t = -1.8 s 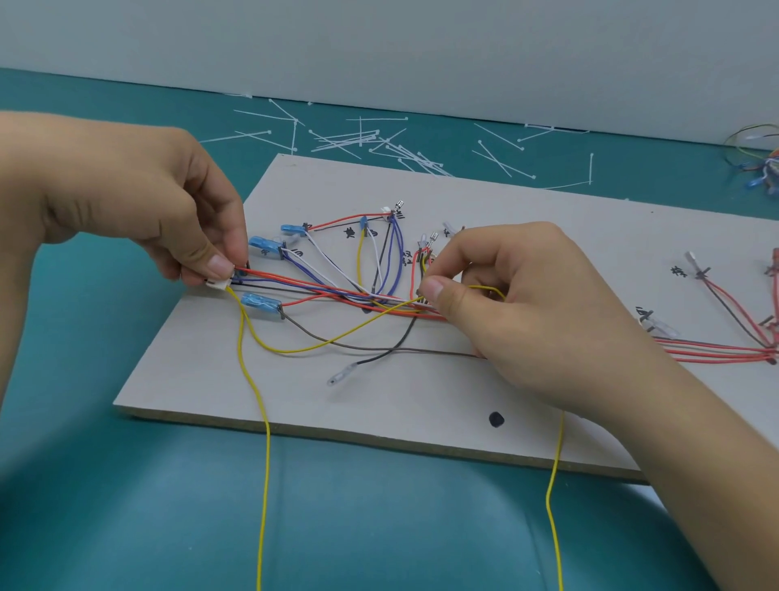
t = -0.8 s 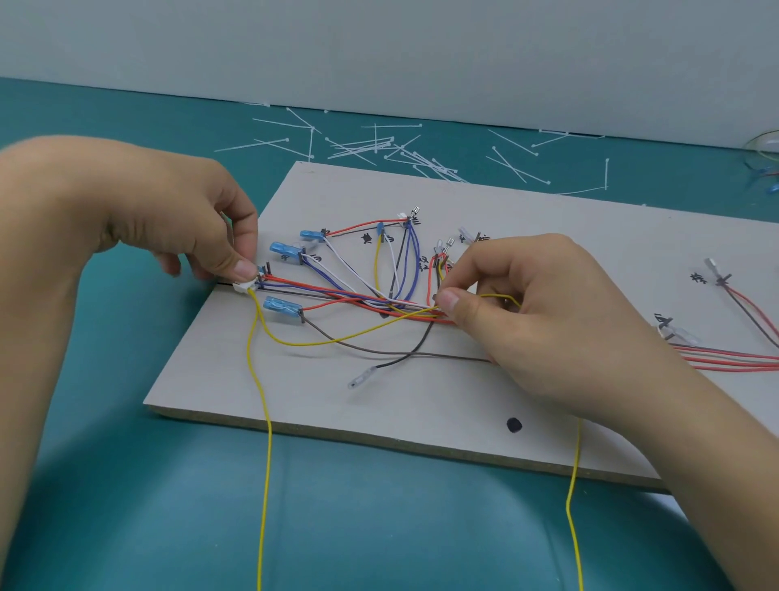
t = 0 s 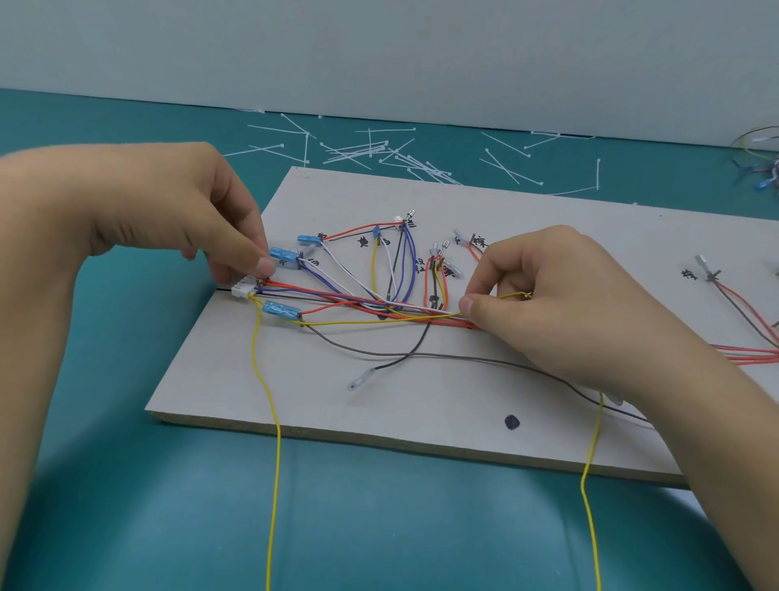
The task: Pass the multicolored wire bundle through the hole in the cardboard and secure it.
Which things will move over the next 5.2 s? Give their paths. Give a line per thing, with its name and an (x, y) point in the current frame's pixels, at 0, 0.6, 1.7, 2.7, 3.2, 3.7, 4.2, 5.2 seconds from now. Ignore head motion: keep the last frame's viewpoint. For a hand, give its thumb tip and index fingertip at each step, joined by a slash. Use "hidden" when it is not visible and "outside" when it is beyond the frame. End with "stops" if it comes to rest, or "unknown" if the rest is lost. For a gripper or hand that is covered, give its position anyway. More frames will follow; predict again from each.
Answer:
yellow wire with white connector: (509, 295) (507, 296) (507, 295) (505, 296) (507, 296) (507, 293) (469, 310) (472, 240)
left hand: (273, 260)/(267, 261) (236, 285)/(259, 270) (245, 305)/(249, 283) (251, 296)/(254, 262) (258, 309)/(261, 273) (261, 294)/(254, 273) (272, 260)/(278, 249) (256, 308)/(257, 304)
right hand: (467, 300)/(477, 316) (464, 296)/(477, 314) (464, 294)/(479, 314) (462, 294)/(476, 314) (464, 294)/(477, 314) (466, 295)/(480, 312) (490, 299)/(486, 303) (505, 229)/(489, 238)

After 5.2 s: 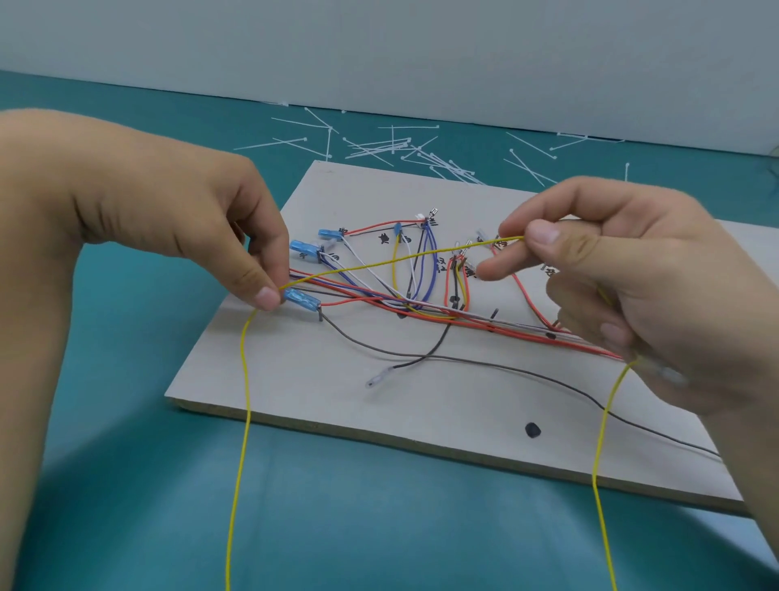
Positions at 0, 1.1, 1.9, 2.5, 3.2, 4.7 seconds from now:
yellow wire with white connector: (502, 240) (515, 321) (512, 322) (519, 313) (517, 322) (526, 320)
left hand: (279, 300)/(278, 296) (336, 285)/(338, 282) (289, 272)/(280, 275) (312, 283)/(318, 282) (319, 324)/(326, 307) (363, 282)/(360, 281)
right hand: (535, 230)/(519, 239) (533, 308)/(521, 327) (532, 309)/(519, 328) (552, 296)/(528, 301) (544, 306)/(524, 314) (552, 310)/(532, 311)

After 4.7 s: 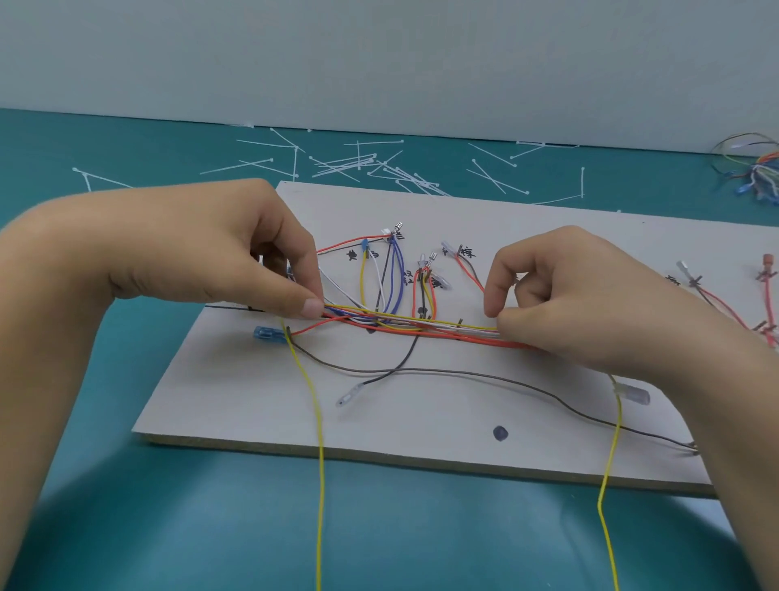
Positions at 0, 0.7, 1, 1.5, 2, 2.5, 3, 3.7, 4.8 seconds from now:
left hand: (326, 303)/(326, 301) (380, 310)/(366, 311) (378, 310)/(377, 315) (377, 311)/(376, 315) (376, 310)/(373, 317) (380, 311)/(379, 317) (381, 310)/(377, 314) (378, 311)/(375, 314) (386, 313)/(381, 318)
right hand: (513, 315)/(494, 318) (491, 322)/(518, 327) (494, 316)/(521, 324) (506, 326)/(514, 318) (499, 328)/(515, 323) (499, 328)/(509, 322) (499, 331)/(533, 332) (498, 328)/(526, 334) (516, 324)/(523, 327)

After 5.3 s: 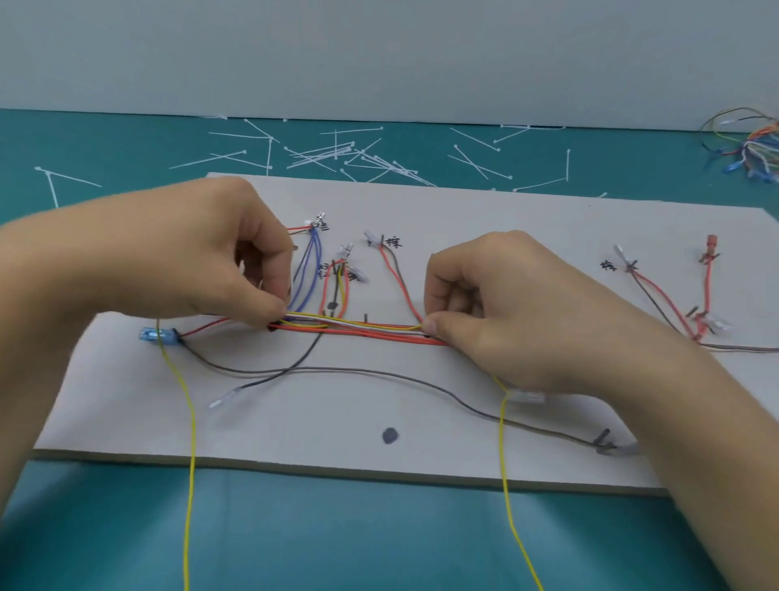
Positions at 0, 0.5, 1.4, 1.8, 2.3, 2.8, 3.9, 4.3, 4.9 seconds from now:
yellow wire with white connector: (411, 327) (417, 327) (446, 307) (457, 268) (454, 257) (430, 280) (433, 293) (433, 322) (436, 318)
left hand: (286, 313)/(288, 305) (316, 320)/(349, 305) (412, 319)/(434, 313) (410, 319)/(418, 323) (416, 318)/(415, 314) (413, 322)/(402, 289) (405, 330)/(422, 334) (422, 329)/(405, 315) (421, 326)/(419, 311)
right hand: (429, 317)/(446, 328) (473, 323)/(460, 331) (462, 288)/(475, 254) (500, 237)/(480, 239) (480, 241)/(479, 246) (439, 240)/(439, 244) (441, 246)/(430, 243) (424, 346)/(442, 296) (490, 314)/(449, 319)

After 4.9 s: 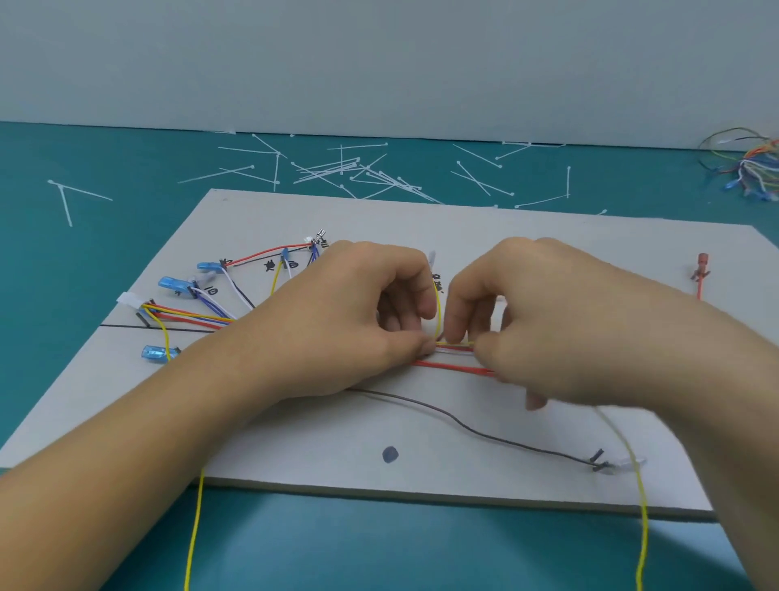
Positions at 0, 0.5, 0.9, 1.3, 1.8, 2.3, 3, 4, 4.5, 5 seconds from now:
yellow wire with white connector: (441, 335) (464, 339) (466, 348) (468, 349) (463, 348) (378, 341) (455, 347) (491, 348) (487, 344) (386, 325)
cardboard panel with multicolored wiring: (450, 345) (450, 345) (450, 345) (450, 345) (448, 346) (357, 338) (356, 339) (356, 339) (356, 339) (268, 313)
left hand: (426, 342)/(424, 328) (426, 340)/(424, 345) (430, 340)/(431, 342) (429, 343)/(427, 344) (423, 342)/(414, 348) (351, 335)/(352, 321) (426, 346)/(437, 351) (474, 341)/(468, 350) (467, 345)/(462, 352) (346, 327)/(371, 322)
right hand: (493, 332)/(454, 336) (546, 319)/(534, 331) (555, 352)/(558, 331) (560, 342)/(563, 323) (551, 339)/(536, 339) (466, 344)/(489, 347) (529, 342)/(529, 351) (610, 369)/(618, 365) (595, 357)/(593, 359) (498, 333)/(504, 341)

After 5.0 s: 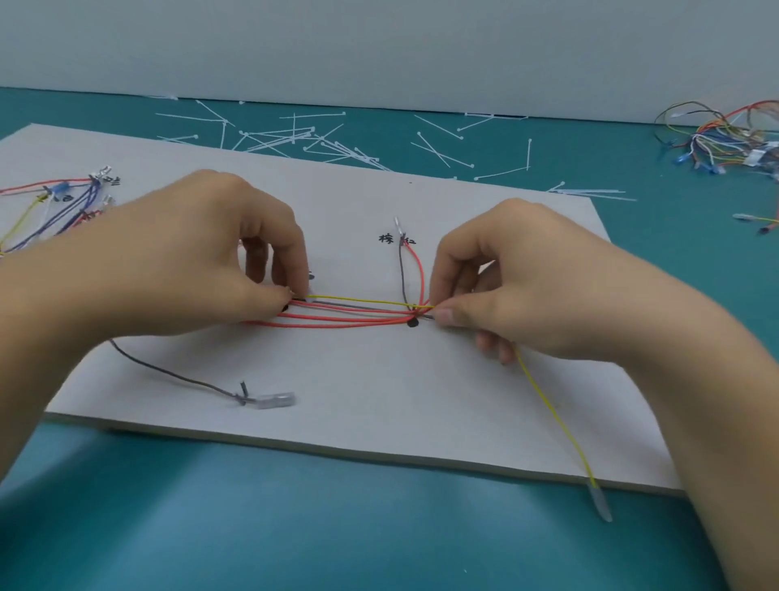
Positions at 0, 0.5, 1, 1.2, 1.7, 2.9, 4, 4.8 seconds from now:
yellow wire with white connector: (329, 297) (385, 318) (205, 285) (200, 285) (208, 286) (363, 292) (364, 293) (348, 289)
cardboard panel with multicolored wiring: (192, 286) (175, 281) stops
left hand: (284, 301)/(312, 295) (350, 308)/(382, 320) (408, 306)/(421, 311) (412, 307)/(419, 314) (410, 303)/(410, 312) (326, 289)/(332, 297) (329, 287)/(337, 290) (334, 281)/(334, 296)
right hand: (447, 304)/(451, 311) (471, 322)/(464, 321) (519, 322)/(510, 312) (525, 324)/(522, 313) (508, 319)/(502, 310) (541, 306)/(525, 296) (540, 274)/(497, 277) (382, 296)/(339, 276)

